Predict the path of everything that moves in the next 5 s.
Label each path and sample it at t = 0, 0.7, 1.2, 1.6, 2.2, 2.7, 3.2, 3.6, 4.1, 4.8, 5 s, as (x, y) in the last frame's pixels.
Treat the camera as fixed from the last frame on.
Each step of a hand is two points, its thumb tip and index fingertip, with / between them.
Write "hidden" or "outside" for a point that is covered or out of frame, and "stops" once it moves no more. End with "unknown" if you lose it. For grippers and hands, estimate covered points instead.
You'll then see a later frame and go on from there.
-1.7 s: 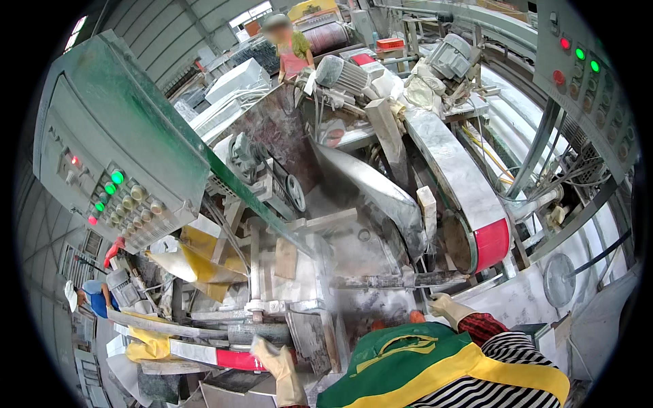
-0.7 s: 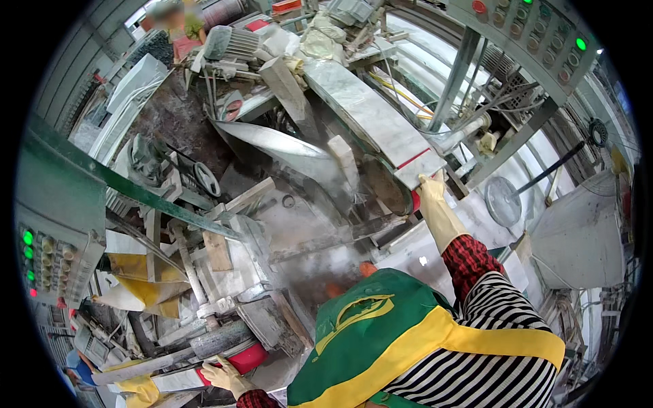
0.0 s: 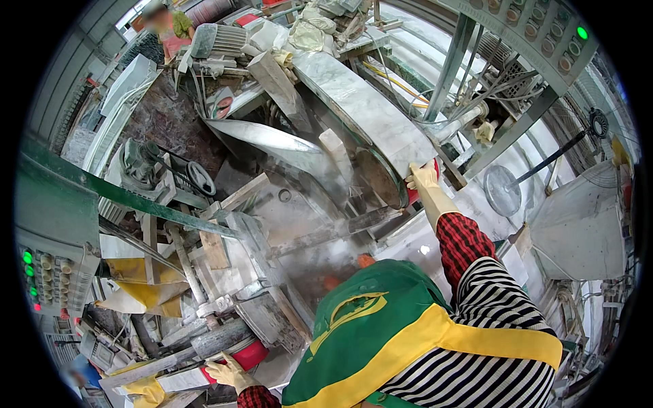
small white marble tile: (414, 157) (415, 152) (409, 144) (402, 142) (403, 132) (399, 129) (393, 129) (396, 129) (379, 135) (396, 140) (396, 140)
small white marble tile: hidden hidden hidden hidden (203, 379) (203, 379) (203, 379) (206, 372) (226, 366) (294, 211) (360, 159)
left hand: (223, 353)/(206, 363) (227, 350)/(208, 360) (231, 349)/(211, 359) (237, 351)/(217, 360) (244, 345)/(222, 355) (249, 344)/(225, 353) (213, 351)/(196, 364) (210, 356)/(204, 366) (242, 350)/(223, 360) (253, 286)/(225, 273) (219, 326)/(202, 327)
right hand: (411, 164)/(425, 164) (398, 170)/(406, 145) (401, 173)/(404, 148) (395, 153)/(400, 149) (407, 146)/(407, 144) (405, 143)/(408, 140) (403, 142)/(406, 137) (407, 145)/(406, 136) (388, 150)/(389, 140) (303, 203)/(303, 182) (364, 160)/(370, 145)

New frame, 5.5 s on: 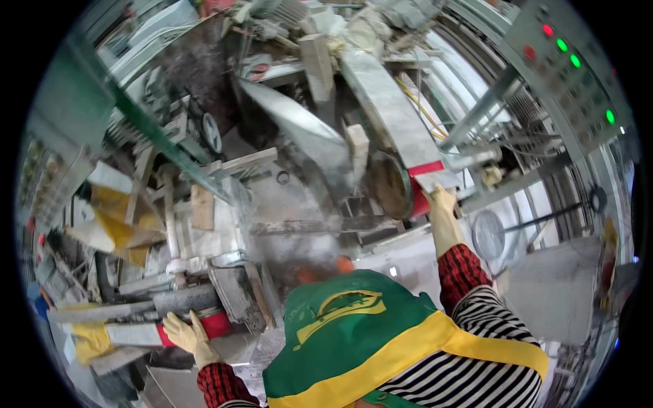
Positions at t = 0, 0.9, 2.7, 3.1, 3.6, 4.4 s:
small white marble tile: (437, 182) (432, 176) (422, 158) (426, 156) (419, 149) (419, 143)
left hand: (191, 312)/(170, 311) (196, 310)/(173, 309) (175, 317)/(159, 323) (183, 306)/(162, 310) (190, 310)/(165, 310) (195, 309)/(168, 310)
right hand: (434, 188)/(444, 181) (426, 178)/(436, 182) (402, 174)/(406, 144) (415, 174)/(417, 149) (414, 168)/(414, 144) (419, 167)/(416, 138)

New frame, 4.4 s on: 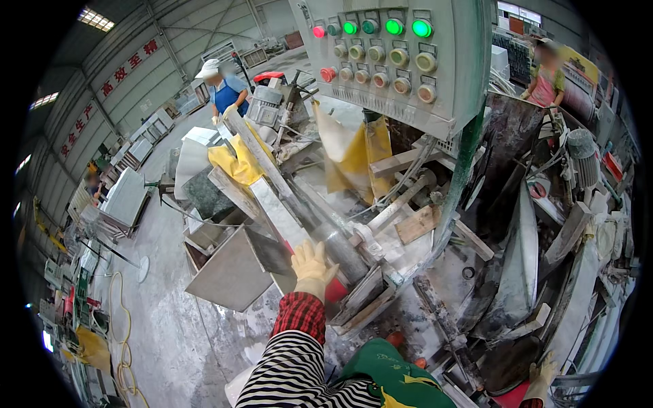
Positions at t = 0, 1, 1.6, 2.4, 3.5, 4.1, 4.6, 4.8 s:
small white marble tile: (553, 356) (546, 369) (546, 369) (546, 369) hidden hidden hidden hidden
small white marble tile: (300, 242) (318, 259) (480, 321) (535, 388) (544, 374) (547, 367) (547, 364) (548, 362)
left hand: (337, 268)/(322, 243) (340, 280)/(326, 257) (435, 329)/(456, 303) (323, 259)/(311, 236) (316, 248)/(295, 230) (323, 258)/(300, 234) (317, 240)/(297, 227) (316, 243)/(295, 228)
right hand: (534, 371)/(556, 350) (453, 356)/(458, 346) (471, 327)/(487, 315) (527, 379)/(536, 389) (521, 371)/(544, 363) (529, 369)/(544, 362) (530, 366)/(544, 359) (534, 364)/(545, 357)

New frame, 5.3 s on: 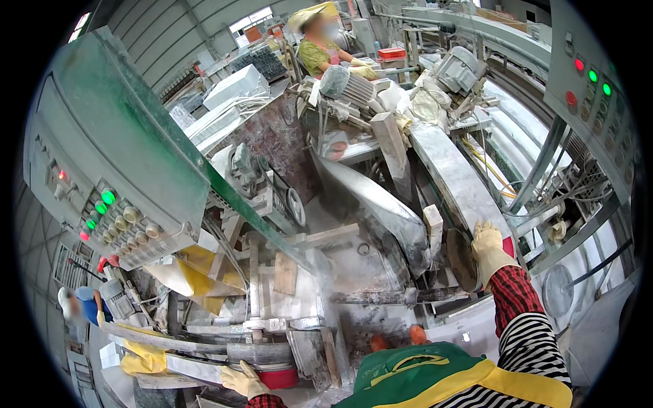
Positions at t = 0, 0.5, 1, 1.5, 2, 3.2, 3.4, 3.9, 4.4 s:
small white marble tile: (216, 373) (219, 374) (220, 374) (222, 374) (264, 355) (465, 254) (474, 248) (497, 253) (493, 242)
left hand: (243, 365)/(222, 369) (246, 366)/(224, 369) (250, 366)/(227, 370) (257, 373)/(232, 367) (279, 353)/(257, 345) (233, 366)/(216, 368) (235, 368)/(217, 370) (237, 362)/(223, 361) (261, 336)/(245, 329)
right hand: (478, 236)/(480, 221) (477, 235)/(479, 220) (476, 235)/(478, 219) (473, 231)/(475, 219) (469, 237)/(476, 214) (465, 263)/(471, 246) (474, 259)/(484, 242) (496, 258)/(507, 248) (489, 250)/(503, 245)

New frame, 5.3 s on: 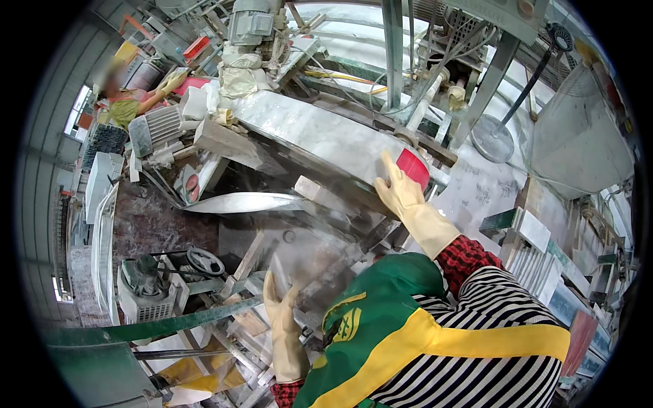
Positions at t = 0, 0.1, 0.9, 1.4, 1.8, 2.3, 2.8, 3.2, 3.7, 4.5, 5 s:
small white marble tile: (279, 277) (288, 265) (411, 167) (411, 164) (398, 164) (394, 159) (383, 157) (382, 153) (381, 153) (377, 151) (376, 150)
left hand: (296, 291)/(271, 273) (306, 284)/(277, 261) (288, 404)/outside outside outside outside outside outside outside (289, 406)/outside (292, 405)/outside
right hand: (377, 184)/(384, 157) (353, 208)/(352, 185) (409, 176)/(421, 151) (404, 172)/(418, 149) (393, 175)/(416, 160) (386, 193)/(380, 161) (390, 190)/(375, 156) (388, 188)/(376, 153) (384, 188)/(373, 153) (381, 184)/(368, 151) (379, 181)/(366, 150)

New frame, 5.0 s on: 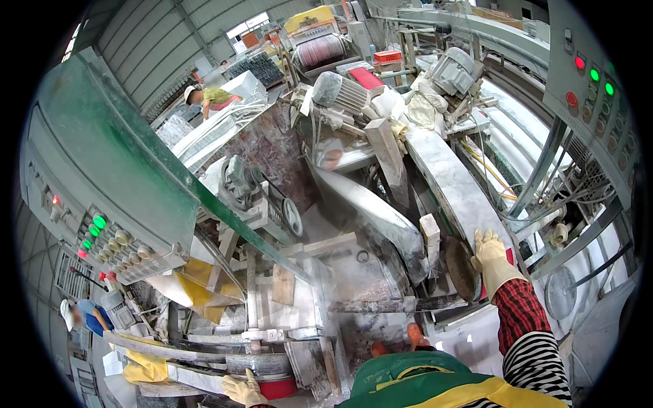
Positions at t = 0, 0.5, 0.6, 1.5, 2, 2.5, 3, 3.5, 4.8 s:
small white marble tile: (217, 385) (218, 385) (219, 385) (248, 349) (371, 284) (490, 259) (497, 250) (494, 250) (490, 239)
left hand: (249, 372)/(224, 378) (250, 374)/(227, 379) (249, 374)/(227, 379) (270, 353)/(242, 344) (381, 319)/(365, 287) (242, 377)/(225, 377) (246, 373)/(226, 371) (244, 374)/(223, 374) (240, 371)/(222, 373)
right hand: (475, 259)/(481, 230) (474, 255)/(478, 229) (474, 256)/(478, 229) (485, 237)/(492, 233) (370, 302)/(369, 284) (486, 264)/(499, 251) (489, 254)/(499, 250) (488, 254)/(507, 255) (472, 260)/(483, 232)

